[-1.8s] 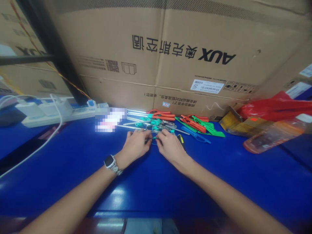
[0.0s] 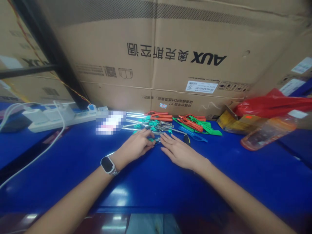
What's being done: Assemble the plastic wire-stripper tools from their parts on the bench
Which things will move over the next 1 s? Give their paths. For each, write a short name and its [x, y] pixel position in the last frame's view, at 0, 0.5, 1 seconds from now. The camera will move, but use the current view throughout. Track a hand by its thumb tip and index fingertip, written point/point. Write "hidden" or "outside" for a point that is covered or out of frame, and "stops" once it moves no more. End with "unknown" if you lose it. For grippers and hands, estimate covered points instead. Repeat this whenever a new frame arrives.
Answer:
metal shaft with green trigger mechanism: [152, 139] [150, 138] [124, 143]
left hand: [155, 145]/[156, 148] [153, 145]/[155, 148] [159, 145]/[164, 141]
right hand: [162, 149]/[158, 139] [168, 140]/[160, 132] [168, 147]/[162, 137]

